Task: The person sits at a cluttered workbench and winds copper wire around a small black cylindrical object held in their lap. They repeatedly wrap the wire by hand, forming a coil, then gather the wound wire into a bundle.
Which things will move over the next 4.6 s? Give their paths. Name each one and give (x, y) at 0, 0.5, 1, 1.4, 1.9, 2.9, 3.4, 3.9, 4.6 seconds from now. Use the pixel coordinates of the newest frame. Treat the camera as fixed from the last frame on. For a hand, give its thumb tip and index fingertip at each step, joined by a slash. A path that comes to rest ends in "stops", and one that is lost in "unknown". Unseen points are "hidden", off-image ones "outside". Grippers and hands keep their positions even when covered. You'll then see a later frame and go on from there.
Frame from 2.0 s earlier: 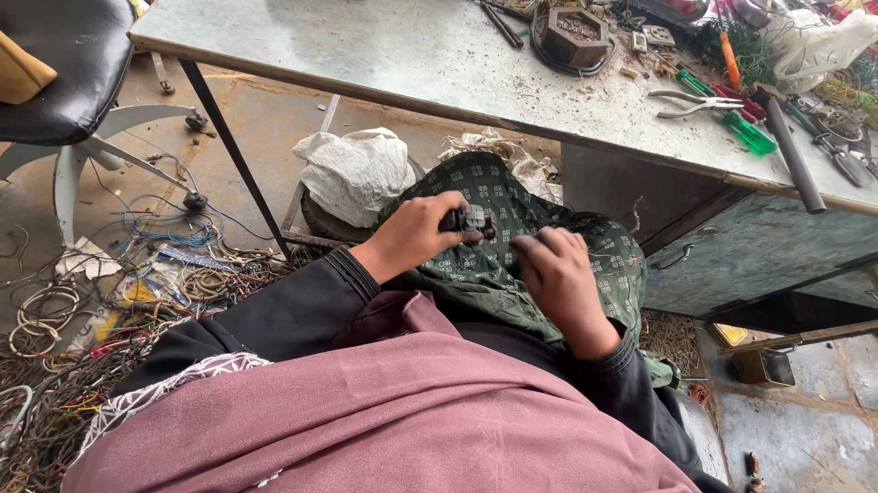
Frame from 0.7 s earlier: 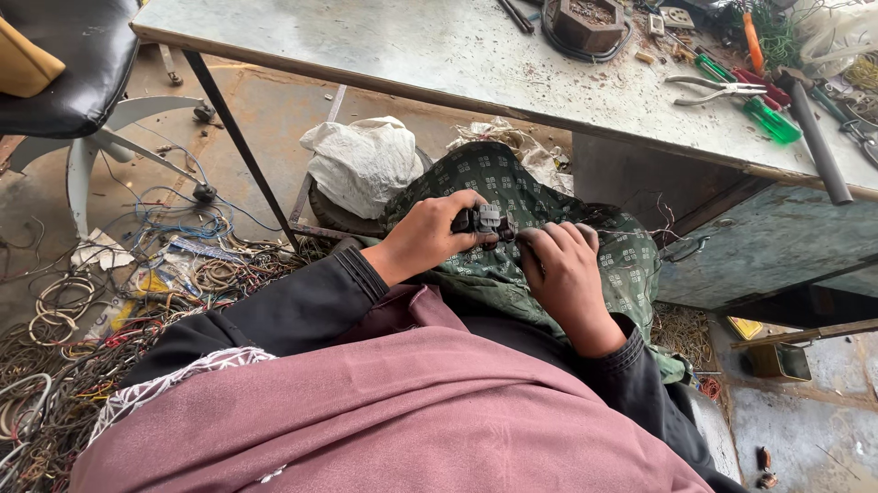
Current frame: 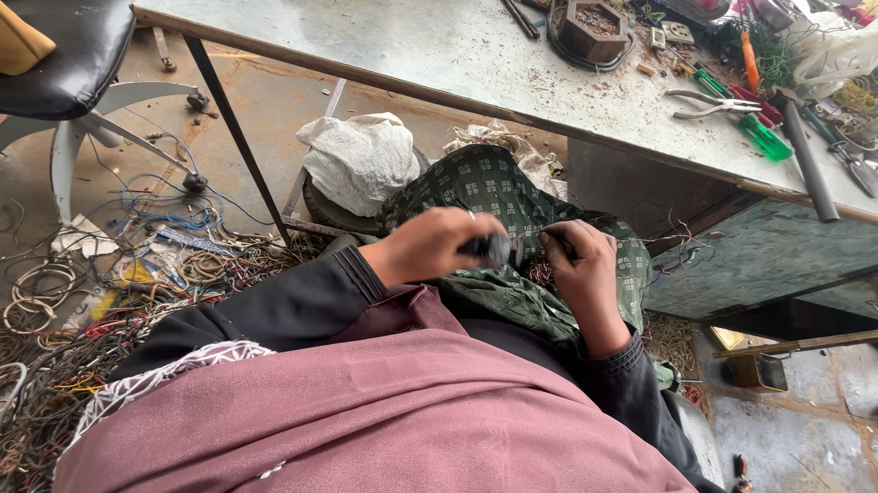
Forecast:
small black cylindrical coil component: (491, 248) (466, 206) (475, 216) (484, 260) (464, 197) (486, 266) (476, 228) (474, 220) (489, 279)
thin copper wire: (540, 266) (538, 267) (514, 252) (536, 266) (535, 265) (539, 268) (535, 270) (516, 251) (530, 263)
left hand: (489, 267)/(502, 238) (472, 219)/(463, 192) (486, 231)/(470, 204) (479, 277)/(489, 247) (467, 212)/(463, 181) (477, 283)/(499, 255) (481, 243)/(480, 209) (487, 238)/(471, 206) (472, 287)/(495, 266)
right hand: (540, 235)/(543, 234) (537, 249)/(543, 247) (508, 255)/(507, 237) (536, 242)/(537, 232) (535, 251)/(531, 241) (542, 244)/(540, 234) (542, 270)/(536, 260) (513, 255)/(515, 213) (538, 243)/(534, 239)

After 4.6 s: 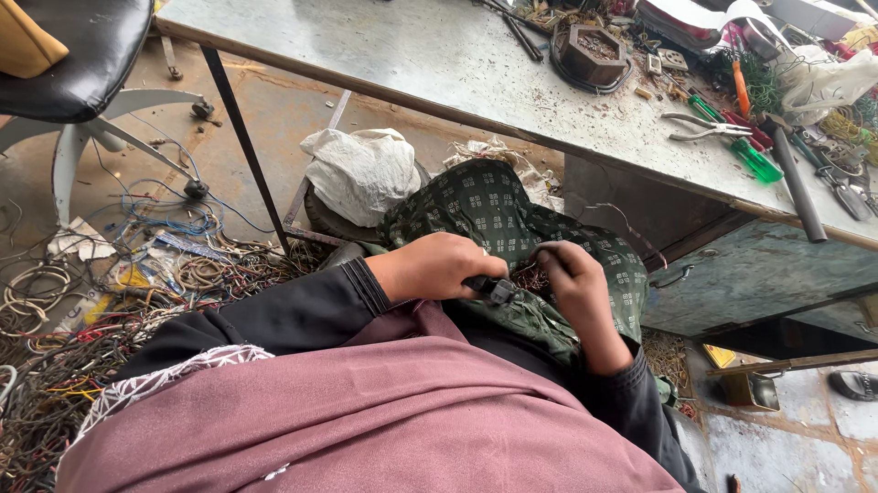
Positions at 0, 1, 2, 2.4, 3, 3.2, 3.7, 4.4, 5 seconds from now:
small black cylindrical coil component: (494, 289) (488, 236) (485, 233) (468, 200) (451, 189) (437, 181) (458, 198) (490, 241) (489, 271)
thin copper wire: (532, 275) (519, 264) (540, 267) (535, 269) (534, 270) (534, 270) (537, 266) (520, 260) (529, 269)
left hand: (477, 296)/(501, 277) (496, 253)/(484, 224) (491, 255)/(491, 222) (481, 215)/(470, 190) (460, 186)/(451, 181) (444, 171)/(435, 172) (473, 204)/(461, 192) (500, 258)/(488, 233) (482, 283)/(497, 258)
right hand: (542, 255)/(538, 252) (521, 268)/(520, 252) (575, 257)/(577, 245) (583, 247)/(589, 222) (556, 283)/(581, 227) (567, 323)/(567, 308) (579, 276)/(574, 256) (517, 264)/(519, 245) (529, 262)/(534, 258)

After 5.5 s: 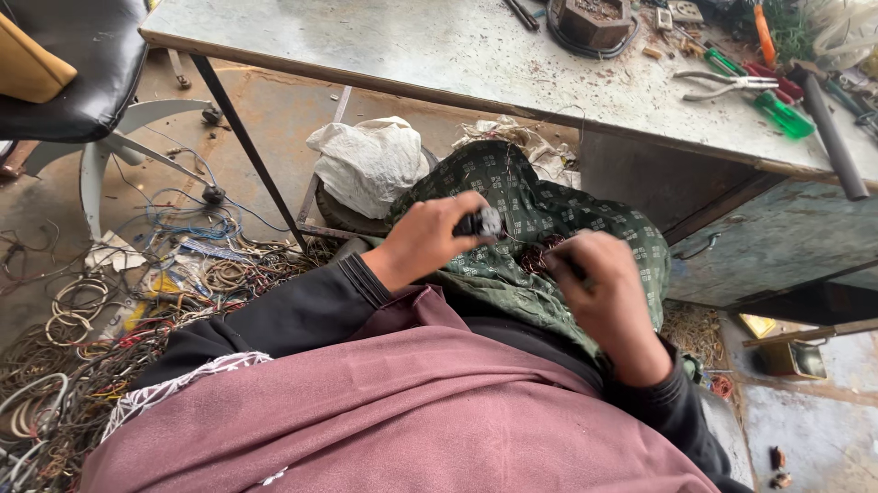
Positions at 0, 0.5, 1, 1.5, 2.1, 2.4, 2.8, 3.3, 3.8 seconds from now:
small black cylindrical coil component: (481, 223) (482, 230) (484, 242) (484, 221) (491, 240) (481, 225) (483, 220) (490, 246) (483, 254)
thin copper wire: (539, 257) (515, 244) (520, 255) (527, 254) (543, 252) (536, 255) (523, 249) (538, 253) (542, 251)
left hand: (488, 239)/(481, 211) (501, 248)/(482, 222) (498, 263)/(486, 231) (496, 237)/(484, 210) (496, 259)/(501, 231) (495, 244)/(485, 216) (496, 236)/(481, 210) (493, 267)/(495, 244) (482, 270)/(488, 243)
right hand: (548, 257)/(557, 259) (526, 252)/(512, 227) (529, 255)/(516, 236) (540, 256)/(534, 243) (563, 229)/(558, 222) (553, 233)/(546, 205) (527, 249)/(522, 234) (549, 231)/(548, 222) (566, 234)/(562, 224)

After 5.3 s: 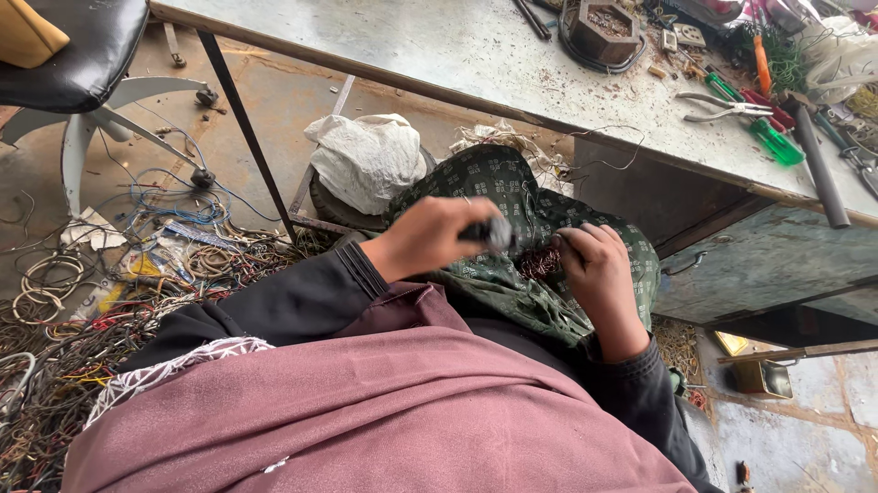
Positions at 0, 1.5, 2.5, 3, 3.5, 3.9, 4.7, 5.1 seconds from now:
small black cylindrical coil component: (490, 234) (470, 222) stops
thin copper wire: (540, 260) (522, 262) stops
left hand: (498, 249)/(501, 227) (482, 238)/(467, 213) stops
right hand: (555, 239)/(559, 234) (511, 264)/(513, 228) stops

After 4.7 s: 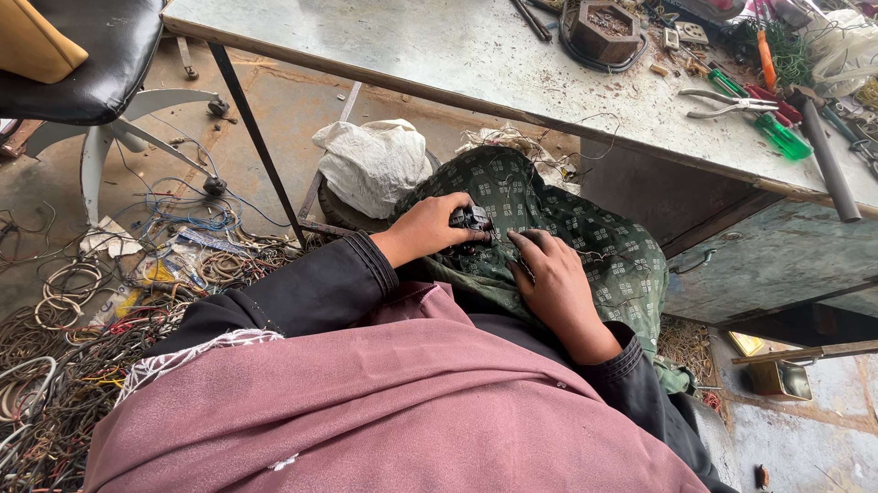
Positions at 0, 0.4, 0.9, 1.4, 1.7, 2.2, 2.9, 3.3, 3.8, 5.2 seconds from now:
small black cylindrical coil component: (472, 220) (473, 221) (474, 222) (474, 223) (474, 222) (474, 222) (474, 223) (474, 221) (481, 220) (495, 250)
left hand: (483, 239)/(471, 214) (484, 239)/(472, 212) (485, 239)/(473, 213) (484, 240)/(474, 212) (485, 239)/(473, 213) (485, 239)/(473, 214) (484, 239)/(472, 212) (484, 239)/(473, 213) (494, 236)/(482, 211) (492, 261)/(499, 235)
right hand: (512, 265)/(512, 230) (511, 266)/(511, 231) (512, 267)/(513, 232) (510, 267)/(512, 232) (511, 267)/(512, 233) (512, 266)/(513, 233) (511, 266)/(512, 233) (511, 268)/(511, 234) (521, 254)/(533, 210) (526, 256)/(531, 249)

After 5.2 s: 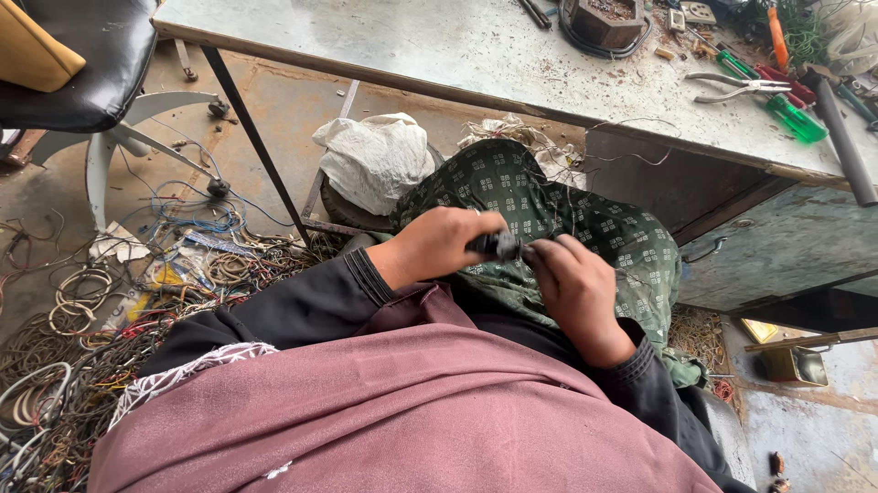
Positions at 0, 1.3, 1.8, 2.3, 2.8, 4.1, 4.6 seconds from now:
small black cylindrical coil component: (498, 246) (496, 234) (493, 237) (499, 244) (482, 235) (492, 237) (485, 241)
left hand: (496, 258)/(502, 231) (509, 255)/(500, 220) (492, 250)/(496, 223) (499, 261)/(507, 230) (482, 246)/(486, 218) (500, 259)/(495, 222) (485, 258)/(493, 228)
right hand: (530, 252)/(535, 245) (523, 258)/(529, 224) (526, 258)/(525, 242) (553, 250)/(541, 225) (545, 248)/(539, 240) (523, 256)/(518, 239) (535, 251)/(535, 240)

